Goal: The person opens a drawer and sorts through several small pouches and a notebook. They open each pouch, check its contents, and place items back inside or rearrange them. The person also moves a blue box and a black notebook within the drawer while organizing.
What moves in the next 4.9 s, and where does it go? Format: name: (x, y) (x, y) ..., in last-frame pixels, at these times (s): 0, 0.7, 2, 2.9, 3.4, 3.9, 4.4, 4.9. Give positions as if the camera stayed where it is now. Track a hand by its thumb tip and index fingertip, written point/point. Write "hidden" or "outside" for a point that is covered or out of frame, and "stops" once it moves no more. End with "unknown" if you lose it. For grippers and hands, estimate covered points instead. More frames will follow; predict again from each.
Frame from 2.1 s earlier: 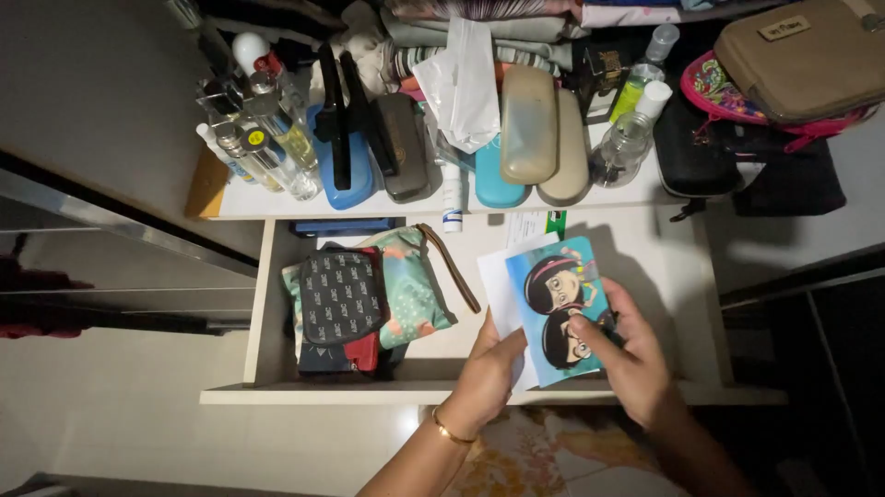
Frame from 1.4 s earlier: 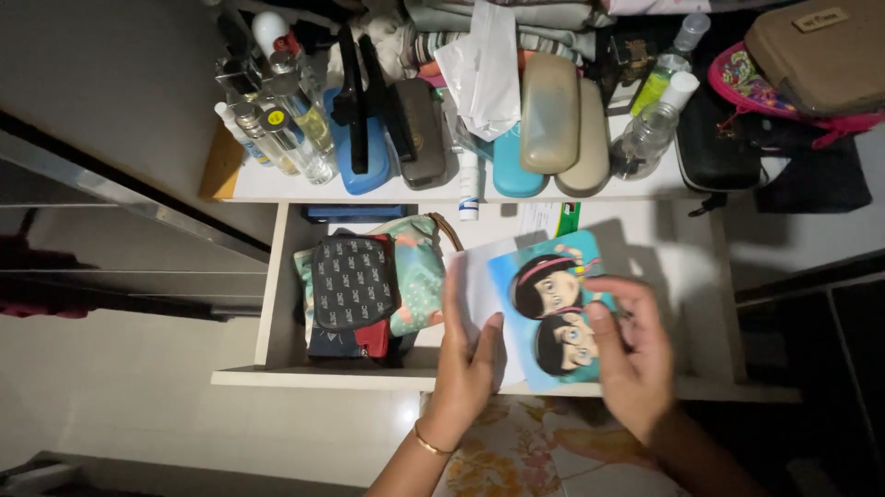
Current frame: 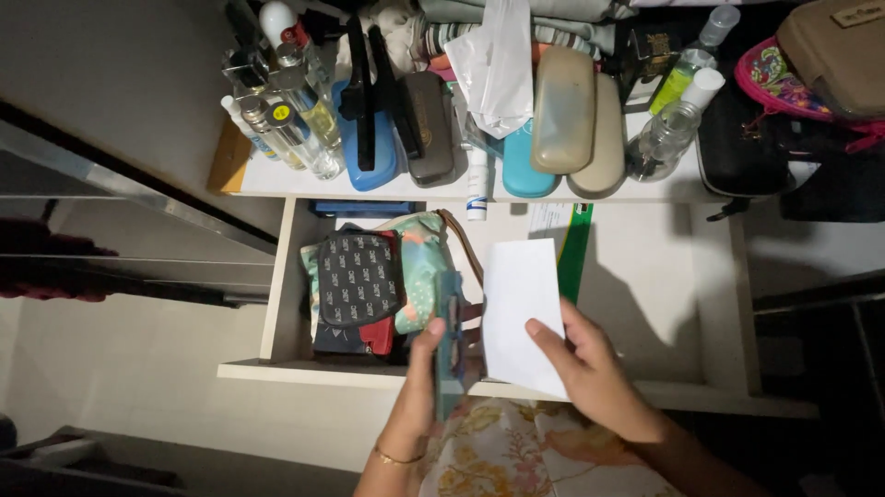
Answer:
blue cartoon booklet: (448, 342) (419, 342) (481, 321) (525, 304) (550, 253) (542, 251) stops
white folded paper: (523, 315) (511, 307) (514, 392) (546, 368) hidden hidden hidden hidden
mint and peach wristlet pouch: (418, 271) (418, 271) (418, 271) (418, 271) (418, 271) (418, 271) (428, 285) (444, 312)
left hand: (439, 317)/(480, 323) (391, 327)/(439, 301) (476, 315)/(465, 287) (385, 311)/(397, 279) (264, 300)/(285, 289) (227, 301)/(257, 294) (253, 335)/(273, 311) (250, 330)/(274, 306)
right hand: (531, 327)/(519, 298) (536, 311)/(527, 260) (541, 313)/(523, 261) (555, 309)/(547, 294) (569, 276)/(601, 222) (351, 272)/(390, 244) (363, 237)/(417, 214) (421, 272)/(431, 250)

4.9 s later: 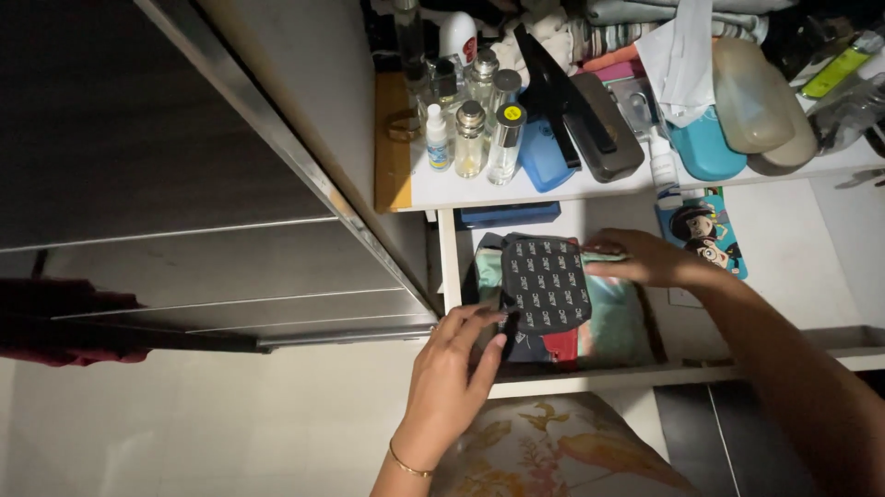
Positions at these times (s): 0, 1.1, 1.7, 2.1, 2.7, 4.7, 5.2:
black logo-print pouch: (545, 283) (557, 331) (557, 331) (557, 331) (557, 331) (651, 301) (704, 282)
red and navy zip pouch: (548, 345) (620, 283) (638, 300) (638, 300) (638, 300) (600, 351) (660, 239)
mint and peach wristlet pouch: (603, 311) (643, 290) (660, 293) (649, 293) (734, 299) (820, 271) (849, 265)
left hand: (498, 340)/(502, 315) (767, 342)/(726, 350) (815, 325)/(804, 334) (831, 320)/(809, 328) (668, 285)/(685, 266) (630, 330)/(610, 267) (677, 311)/(634, 249)
right hand: (591, 271)/(581, 251) (768, 327)/(752, 306) (813, 372)/(806, 357) (778, 334)/(786, 337) (817, 311)/(812, 312) outside outside

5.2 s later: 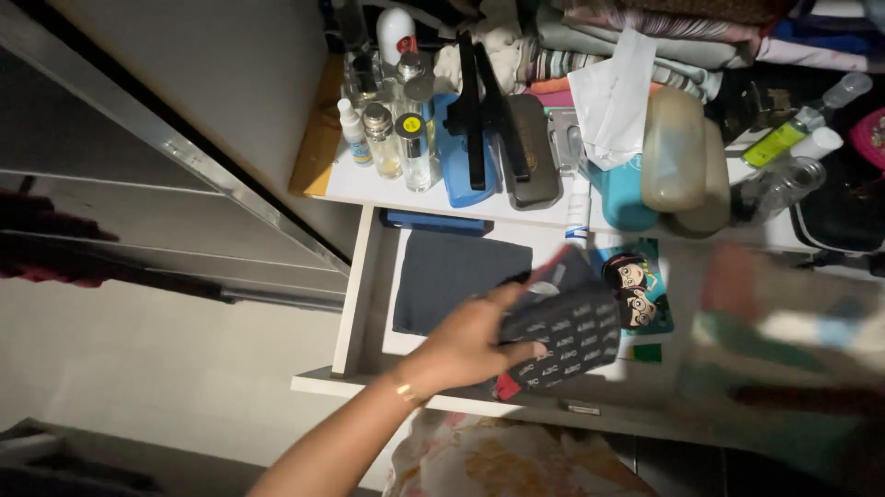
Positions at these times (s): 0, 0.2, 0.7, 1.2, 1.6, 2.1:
black logo-print pouch: (564, 331) (490, 317) (384, 342) (267, 355) (262, 354) (234, 363)
red and navy zip pouch: (548, 279) (475, 409) (410, 438) (329, 423) (324, 422) (300, 433)
mint and peach wristlet pouch: (788, 338) (752, 343) (467, 337) (368, 349) (364, 348) (339, 347)
blue box with black box on top: (436, 222) (436, 222) (436, 222) (446, 215) (438, 217) (487, 251)
left hand: (541, 353)/(531, 283) (460, 338)/(466, 295) (367, 364)/(355, 321) (261, 379)/(284, 358) (257, 379)/(280, 356) (231, 390)/(253, 365)
right hand: (846, 332)/(857, 341) (794, 322)/(807, 324) (477, 344)/(474, 310) (486, 223)/(495, 215) (463, 204)/(496, 186) (537, 288)/(537, 254)

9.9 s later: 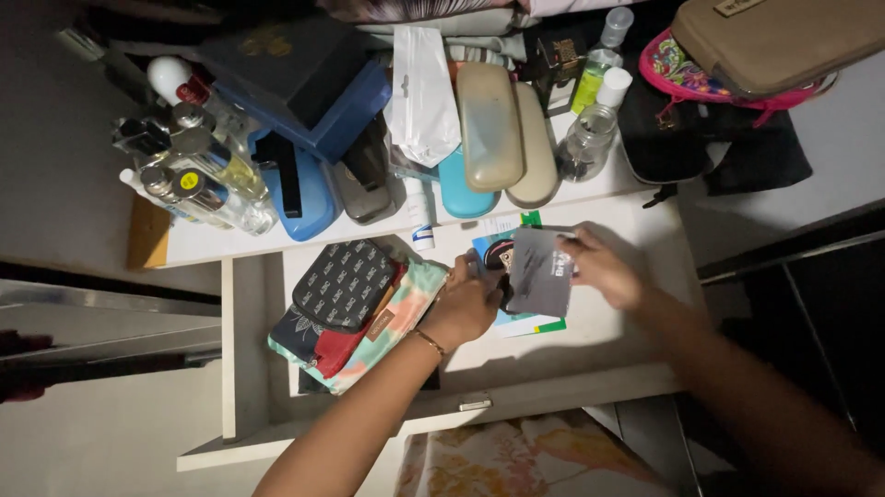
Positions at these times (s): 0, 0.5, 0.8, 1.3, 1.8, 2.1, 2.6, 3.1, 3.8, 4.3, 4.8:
blue cartoon booklet: (498, 269) (493, 260) (524, 276) (523, 326) (548, 310) (539, 282) (499, 285) (422, 283) (461, 301) (425, 337) (454, 352)
green and white card: (514, 224) (514, 224) (509, 232) (490, 285) (480, 283) (473, 281) (459, 279) (311, 281) (403, 274) (347, 317) (379, 321)
dark gray BritAma passbook: (541, 272) (527, 283) (523, 292) (539, 347) (539, 312) (540, 282) (499, 333) (455, 337) (485, 365) (450, 405) (468, 410)
left hand: (502, 296)/(502, 275) (504, 295)/(491, 267) (508, 294)/(492, 265) (527, 344)/(527, 323) (496, 337)/(503, 312) (501, 300)/(510, 272) (476, 336)/(488, 331) (436, 352)/(452, 306) (464, 373)/(466, 336) (385, 371)/(464, 313) (434, 366)/(484, 323)
right hand: (552, 236)/(574, 233) (529, 269)/(541, 253) (529, 269)/(541, 251) (548, 316)/(538, 300) (556, 326)/(581, 335) (520, 288)/(527, 284) (525, 345)/(532, 304) (524, 367)/(533, 339) (524, 384)/(518, 362) (500, 409)/(480, 381) (515, 412)/(494, 370)

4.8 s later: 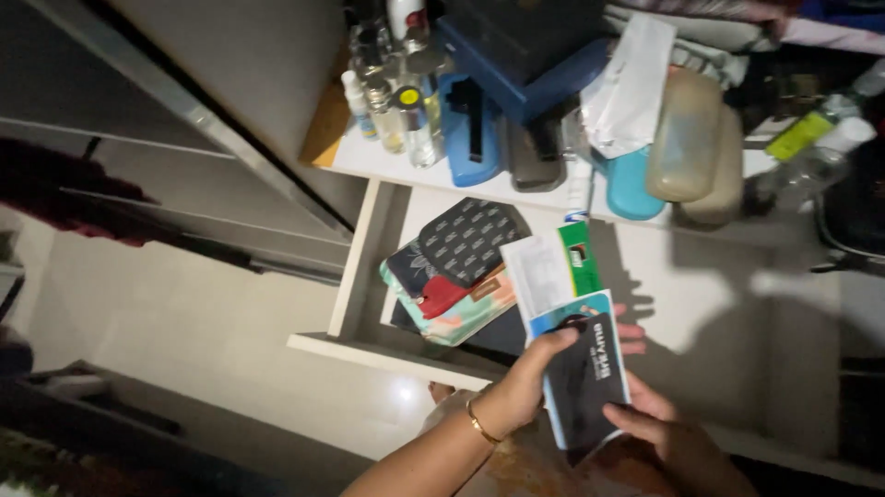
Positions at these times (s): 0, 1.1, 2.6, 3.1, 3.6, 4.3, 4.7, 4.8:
blue cartoon booklet: (574, 329) (656, 267) (641, 260) stops
green and white card: (553, 266) (661, 241) (643, 240) stops
red and navy zip pouch: (426, 280) (451, 286) (425, 289) (420, 285) (425, 299) (407, 293) (437, 298) (434, 298)
dark gray BritAma passbook: (586, 382) (656, 299) stops
left hand: (574, 329)/(621, 310) (444, 287)/(438, 268) (398, 236)/(422, 234) (447, 314)/(451, 265) (430, 325)/(433, 317) (428, 309)/(425, 298) (418, 324)/(402, 321) (419, 325)/(401, 323)
right hand: (606, 408)/(587, 364) (651, 324)/(678, 307) (467, 383)/(458, 390) (433, 395)/(444, 357) (441, 339)/(446, 289) (458, 334)/(437, 313) (495, 315)/(465, 278) (483, 314)/(462, 279)

